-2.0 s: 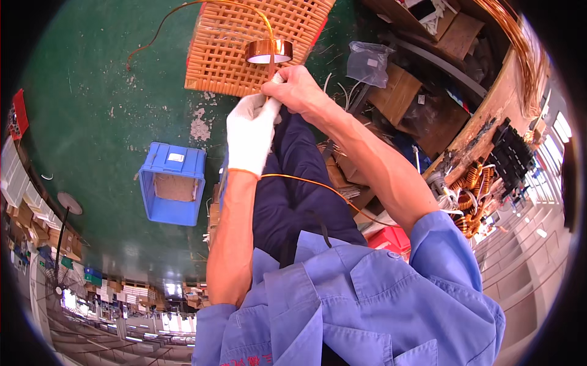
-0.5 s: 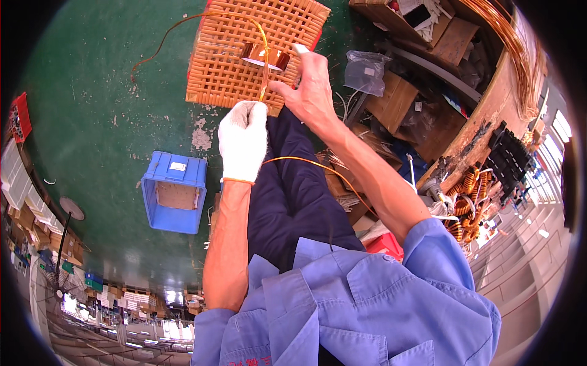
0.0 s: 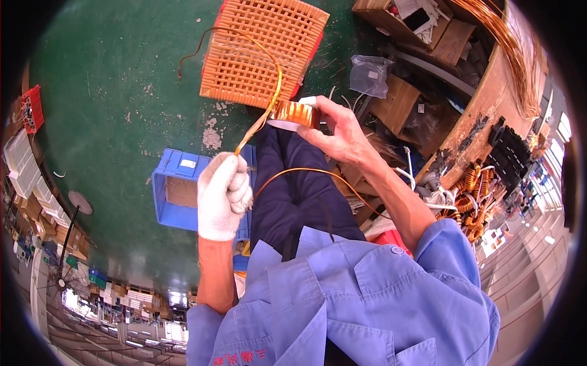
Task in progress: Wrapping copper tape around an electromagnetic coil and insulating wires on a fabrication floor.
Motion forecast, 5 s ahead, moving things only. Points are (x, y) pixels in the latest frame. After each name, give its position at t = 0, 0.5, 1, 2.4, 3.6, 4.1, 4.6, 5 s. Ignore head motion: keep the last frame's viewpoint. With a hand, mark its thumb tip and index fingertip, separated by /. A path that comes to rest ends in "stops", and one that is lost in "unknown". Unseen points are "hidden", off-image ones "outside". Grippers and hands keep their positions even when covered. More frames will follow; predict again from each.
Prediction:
roll of amber tape: (293, 115) (315, 139) (325, 145) (396, 270) (402, 319) (385, 287) (391, 297) (393, 289)
long bunch of copper wire strands: (244, 144) (245, 178) (285, 219) outside (388, 298) (388, 288) (386, 279) (388, 268)
left hand: (230, 157)/(239, 168) (227, 192)/(240, 206) (267, 238)/(289, 246) outside (361, 328)/(378, 297) (363, 321)/(367, 265) (361, 311)/(366, 270) (360, 304)/(368, 263)
right hand: (302, 131)/(299, 109) (324, 160)/(320, 136) (333, 171)/(335, 137) (381, 279)/(376, 243) (367, 347)/(387, 319) (402, 296)/(387, 286) (395, 315)/(388, 294) (400, 303)/(391, 288)

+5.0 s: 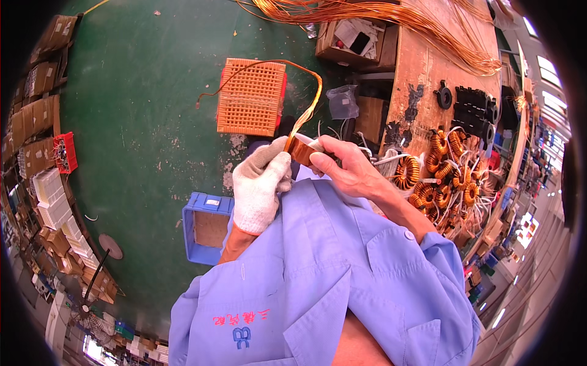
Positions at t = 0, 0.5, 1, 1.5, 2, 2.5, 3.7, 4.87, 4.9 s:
roll of amber tape: (304, 150) (308, 154) (309, 161) (292, 136) (318, 138) (317, 136) (241, 88) (276, 120) (276, 128)
long bunch of copper wire strands: (292, 135) (285, 141) (282, 140) (308, 166) (272, 130) (287, 134) (273, 103) (259, 122) (258, 123)
left hand: (284, 155)/(287, 142) (282, 152)/(283, 150) (280, 151)/(281, 149) (300, 175)/(305, 173) (265, 143)/(269, 133) (280, 150)/(292, 134) (258, 129)/(261, 134) (247, 131)/(251, 132) (243, 128)/(247, 131)
right hand: (313, 157)/(310, 158) (307, 169)/(313, 166) (310, 172)/(311, 170) (303, 115)/(286, 107) (345, 121)/(342, 122) (355, 130)/(352, 131) (280, 143)/(296, 96) (309, 54)/(304, 49) (314, 58)/(315, 52)

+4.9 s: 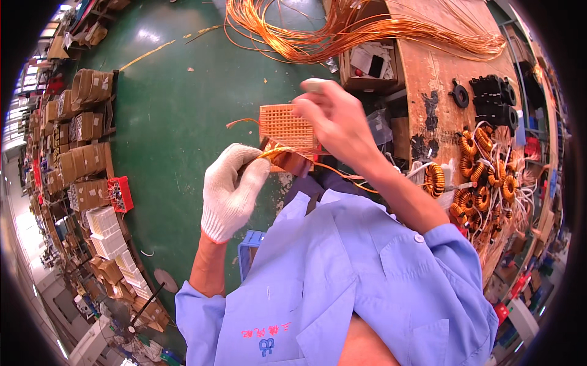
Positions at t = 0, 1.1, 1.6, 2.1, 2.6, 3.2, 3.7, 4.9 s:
roll of amber tape: (286, 156) (319, 130) (309, 138) (269, 104) (305, 104) (291, 127) (301, 88) (310, 123)
long bunch of copper wire strands: (270, 154) (280, 168) (276, 131) (272, 116) (267, 126) (270, 112) (298, 124) (300, 128)
left hand: (259, 158)/(264, 161) (260, 172)/(262, 166) (259, 139)/(268, 160) (252, 122)/(262, 147) (258, 132)/(262, 134) (260, 122)/(264, 131) (290, 133)/(297, 128) (281, 128)/(287, 142)
right hand: (300, 100)/(304, 95) (359, 90)/(336, 85) (303, 135)/(328, 90) (289, 143)/(295, 95) (324, 93)/(319, 68) (294, 154)/(303, 119) (303, 59)/(307, 52) (298, 163)/(317, 121)

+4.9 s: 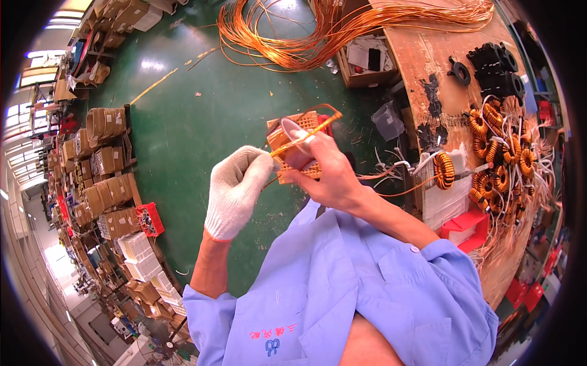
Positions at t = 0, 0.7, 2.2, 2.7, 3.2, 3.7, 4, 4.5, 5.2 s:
roll of amber tape: (292, 143) (291, 161) (329, 94) (293, 116) (356, 76) (302, 96) (319, 140) (328, 108) (333, 139)
long bunch of copper wire strands: (280, 151) (283, 148) (292, 146) (286, 134) (292, 139) (287, 127) (269, 123) (293, 141) (333, 164)
left hand: (260, 154)/(271, 165) (266, 153)/(272, 163) (276, 153)/(285, 163) (262, 146)/(262, 169) (272, 152)/(277, 168) (250, 138)/(255, 163) (231, 129)/(235, 151) (251, 147)/(254, 173) (314, 185)/(307, 209)
right hand: (288, 181)/(297, 140) (295, 190)/(313, 135) (326, 65)/(311, 55) (294, 148)/(323, 93) (383, 52)/(356, 37) (298, 158)/(351, 97) (313, 157)/(330, 100) (331, 93)/(335, 73) (334, 147)/(352, 116)

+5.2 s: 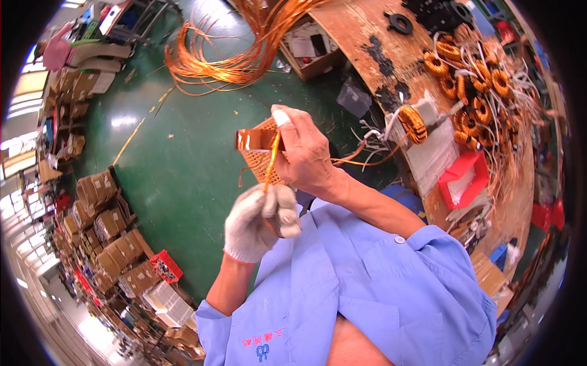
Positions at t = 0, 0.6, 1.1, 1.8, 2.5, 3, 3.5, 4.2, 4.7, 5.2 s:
roll of amber tape: (259, 140) (349, 192) (410, 217) (446, 220) (453, 214) (443, 224) stops
long bunch of copper wire strands: (272, 163) (380, 190) (449, 227) (472, 223) (472, 223) (473, 228) (473, 223) (427, 238) (322, 253) (271, 205)
black-handled scissors: hidden (469, 250) (469, 250) (459, 253) (450, 251) (453, 248) (459, 252) stops
left hand: (260, 190)/(264, 213) (362, 181)/(368, 206) (446, 225)/(434, 239) (471, 223)/(463, 234) (470, 226)/(462, 232) (471, 233)/(462, 240) (470, 234)/(464, 238) (436, 202)/(441, 201) (406, 133)/(426, 123) (363, 170)/(373, 170)
right hand: (276, 145)/(276, 110) (375, 200)/(396, 181) (445, 239)/(447, 231) (471, 243)/(467, 247) (455, 267)/(451, 249) (466, 257)/(462, 245) (471, 250)/(470, 251) (443, 285)/(439, 284) (325, 360)/(317, 359) (228, 334)/(226, 332)

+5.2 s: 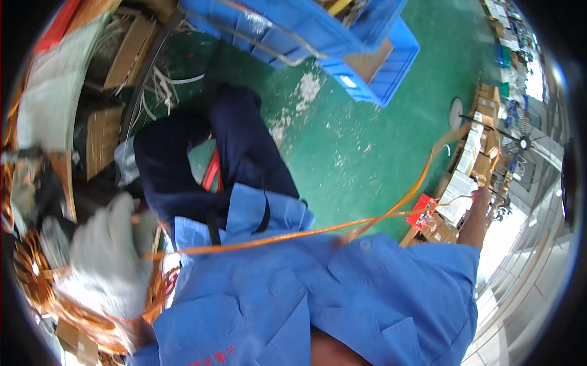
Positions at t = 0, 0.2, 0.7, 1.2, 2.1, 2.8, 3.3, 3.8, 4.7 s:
long bunch of copper wire strands: (316, 232) (304, 211) (164, 236) (118, 276) (87, 283) hidden (105, 244) (157, 221) (209, 205)
metal hook tool with wrapped handle: (17, 154) (17, 154) (17, 154) (17, 154) hidden (79, 274) (201, 246) (325, 215) (382, 157)
left hand: (143, 215)/(123, 201) (135, 219)/(123, 218) (274, 264)/(252, 260) (134, 283)/(96, 278) (95, 287)/(95, 297) unknown
right hand: (494, 179)/(492, 182) (467, 206)/(463, 207) (203, 179)/(192, 173) (132, 286)/(149, 271) unknown

